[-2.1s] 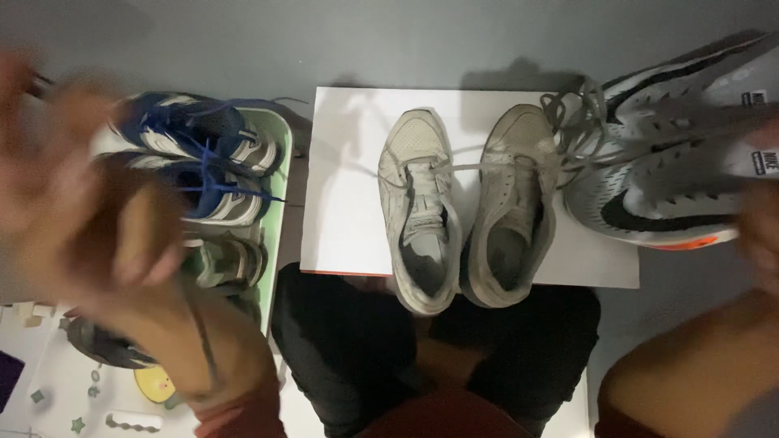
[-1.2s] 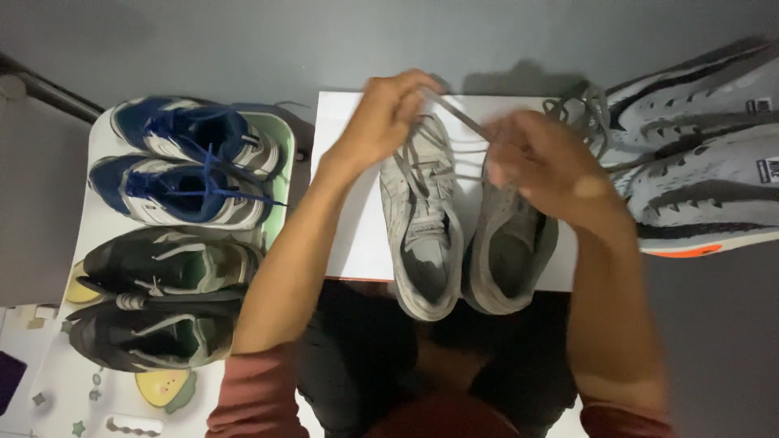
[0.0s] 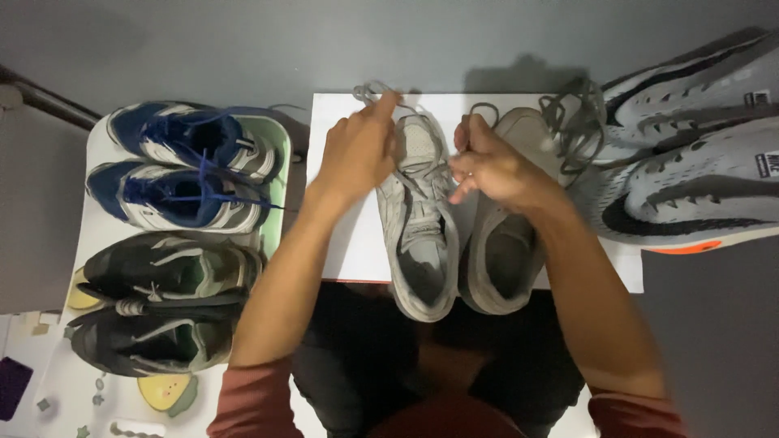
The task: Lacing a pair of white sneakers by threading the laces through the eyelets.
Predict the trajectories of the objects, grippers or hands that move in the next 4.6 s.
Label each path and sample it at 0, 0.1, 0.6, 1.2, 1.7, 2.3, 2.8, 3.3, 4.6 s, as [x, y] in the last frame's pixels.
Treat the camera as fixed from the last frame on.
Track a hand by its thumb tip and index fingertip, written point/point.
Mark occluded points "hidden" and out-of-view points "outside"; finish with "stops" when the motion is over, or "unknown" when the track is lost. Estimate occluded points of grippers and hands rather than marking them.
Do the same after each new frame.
grey shoelace: [424, 164] [425, 167] [428, 152] [426, 161] [396, 146] [405, 154] [413, 164] [415, 174] [442, 162]
left hand: [393, 141]/[404, 110] [398, 170]/[410, 154] [332, 102]/[330, 113] [414, 173]/[411, 172] [417, 174]/[413, 178] [315, 112]/[331, 122] [181, 93]/[206, 86] [331, 50]/[326, 84] [444, 160]/[438, 168]
right hand: [455, 166]/[454, 147] [455, 168]/[452, 156] [462, 130]/[465, 137] [441, 156]/[446, 149] [407, 142]/[366, 127] [451, 156]/[439, 145] unknown

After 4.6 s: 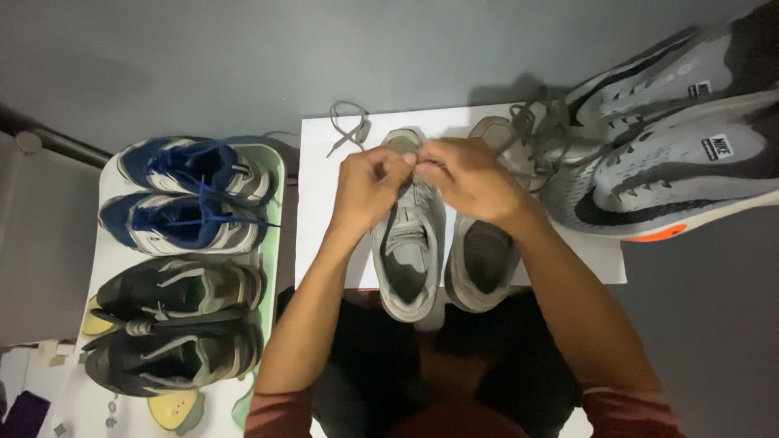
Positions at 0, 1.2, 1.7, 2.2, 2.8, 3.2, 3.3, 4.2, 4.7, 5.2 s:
grey shoelace: [413, 165] [414, 177] [415, 177] [418, 177] [405, 177] stops
left hand: [414, 163]/[410, 171] [403, 190]/[411, 183] [412, 191]/[414, 185] [413, 192]/[414, 188] [393, 195]/[394, 200] [408, 214]/[402, 181] [412, 211]/[406, 178] [411, 198]/[399, 178] [391, 175]/[402, 188] [380, 200]/[398, 215]
right hand: [425, 170]/[423, 164] [428, 177]/[433, 180] [430, 178]/[441, 181] [429, 178]/[434, 178] [421, 210]/[415, 188] [407, 187]/[410, 182] [400, 187]/[402, 187] [405, 171]/[393, 164] [381, 235]/[378, 238] [425, 203]/[434, 183]

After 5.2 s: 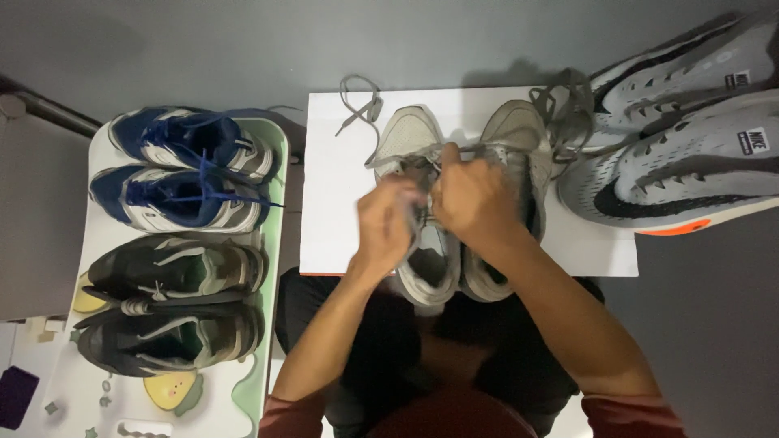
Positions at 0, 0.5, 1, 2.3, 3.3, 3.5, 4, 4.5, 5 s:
grey shoelace: [424, 153] [424, 153] [424, 153] [359, 147] [358, 159] [340, 158] [371, 134] [363, 138] [384, 137]
left hand: [399, 182]/[416, 198] [428, 179]/[421, 183] [411, 177]/[397, 176] [395, 213]/[406, 208] [167, 219]/[197, 219] [262, 114]/[276, 97] [317, 61]/[322, 45] [290, 93]/[295, 82] [378, 125]/[390, 124]
right hand: [440, 187]/[450, 167] [452, 180]/[450, 167] [447, 179]/[450, 162] [398, 175]/[401, 163] [420, 129]/[444, 139] [405, 145]/[423, 146] [372, 173]/[378, 153] [407, 155]/[411, 176] [385, 161]/[381, 155]

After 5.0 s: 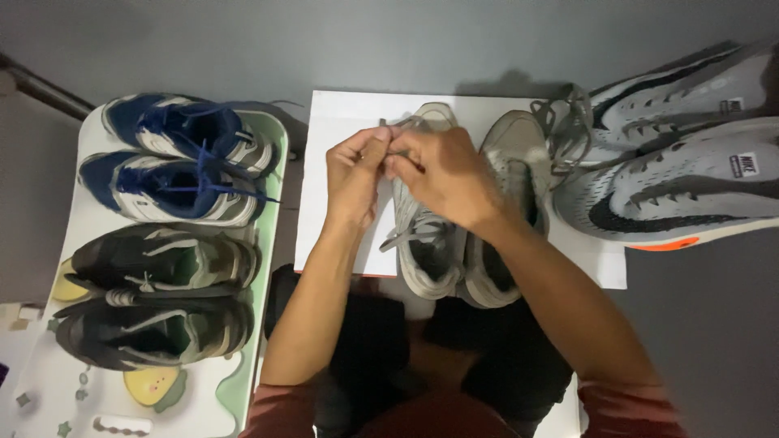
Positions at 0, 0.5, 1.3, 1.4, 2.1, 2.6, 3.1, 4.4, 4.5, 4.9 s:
grey shoelace: [392, 140] [415, 125] [395, 136] [393, 133] [394, 140] [396, 142] stops
left hand: [384, 127]/[396, 127] [324, 114]/[319, 101] [391, 139]/[390, 134] [399, 142]/[397, 136] [391, 160]/[392, 154] [394, 158]/[398, 160] [397, 159]/[399, 166] [406, 158]/[403, 162] [409, 166]/[398, 168] [421, 192]/[398, 158]
right hand: [391, 163]/[387, 157] [489, 188]/[492, 149] [418, 164]/[422, 172] [422, 166]/[427, 173] [421, 172]/[419, 157] [418, 172]/[416, 161] [415, 169]/[414, 157] [415, 167]/[410, 162] [416, 170]/[411, 168] [426, 172]/[423, 174]

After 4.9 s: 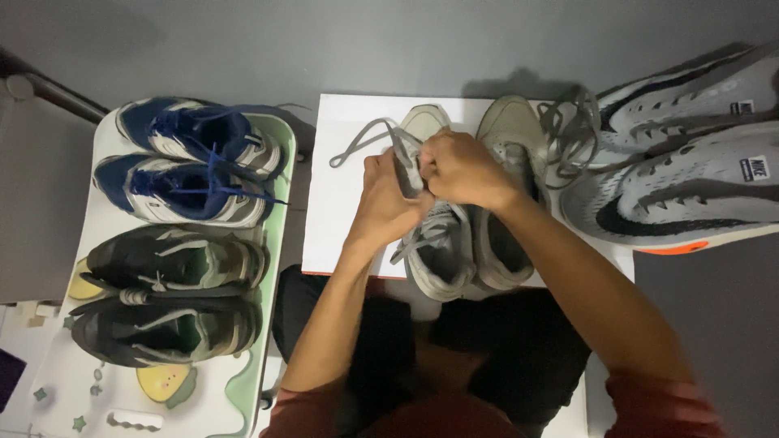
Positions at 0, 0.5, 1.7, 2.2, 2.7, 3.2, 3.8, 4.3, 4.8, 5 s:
grey shoelace: [407, 146] [417, 152] [433, 176] [431, 219] [432, 173] [425, 166] [429, 169] [424, 169] [448, 173] [450, 174]
left hand: [427, 196]/[404, 161] [422, 196]/[404, 154] [413, 192]/[379, 151] [416, 195]/[397, 154] [411, 179]/[417, 175] [423, 203]/[391, 157] [407, 202]/[411, 159] [417, 188]/[418, 181] [419, 198]/[418, 196] [436, 188]/[433, 189]
right hand: [433, 175]/[429, 178] [458, 156]/[462, 162] [459, 214]/[502, 209] [469, 396]/[501, 367] [453, 170]/[446, 183] [434, 178]/[434, 167] [448, 191]/[457, 200] [438, 212]/[429, 190] [470, 145]/[459, 144] [474, 128]/[466, 133]

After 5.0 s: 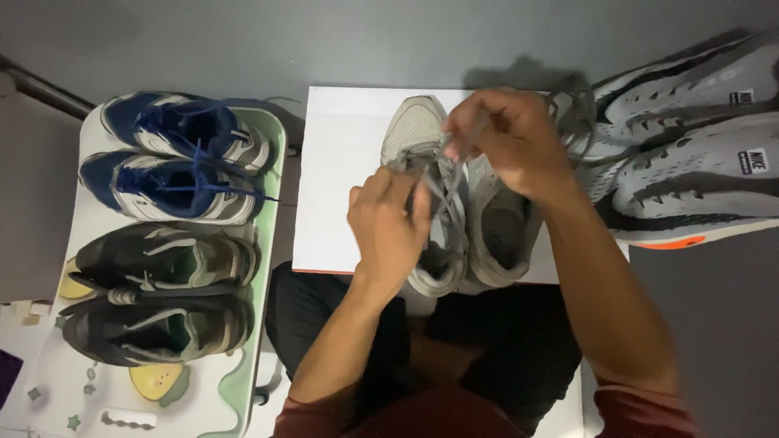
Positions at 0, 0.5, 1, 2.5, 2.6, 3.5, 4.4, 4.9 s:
grey shoelace: [438, 170] [427, 159] [427, 165] [421, 156] [422, 157] [448, 150] [449, 157] [444, 153]
left hand: [424, 186]/[421, 186] [423, 186]/[446, 153] [397, 189]/[414, 153] [50, 191]/[44, 158] [74, 209]/[69, 192] [454, 157]/[451, 136] [450, 165]/[435, 165] [428, 180]/[428, 168]
right hand: [462, 123]/[454, 129] [454, 168]/[440, 128] [467, 164]/[450, 146] [725, 151]/[737, 65] [725, 151]/[737, 65] [471, 137]/[445, 109] [471, 153]/[474, 158] [472, 152]/[470, 159]

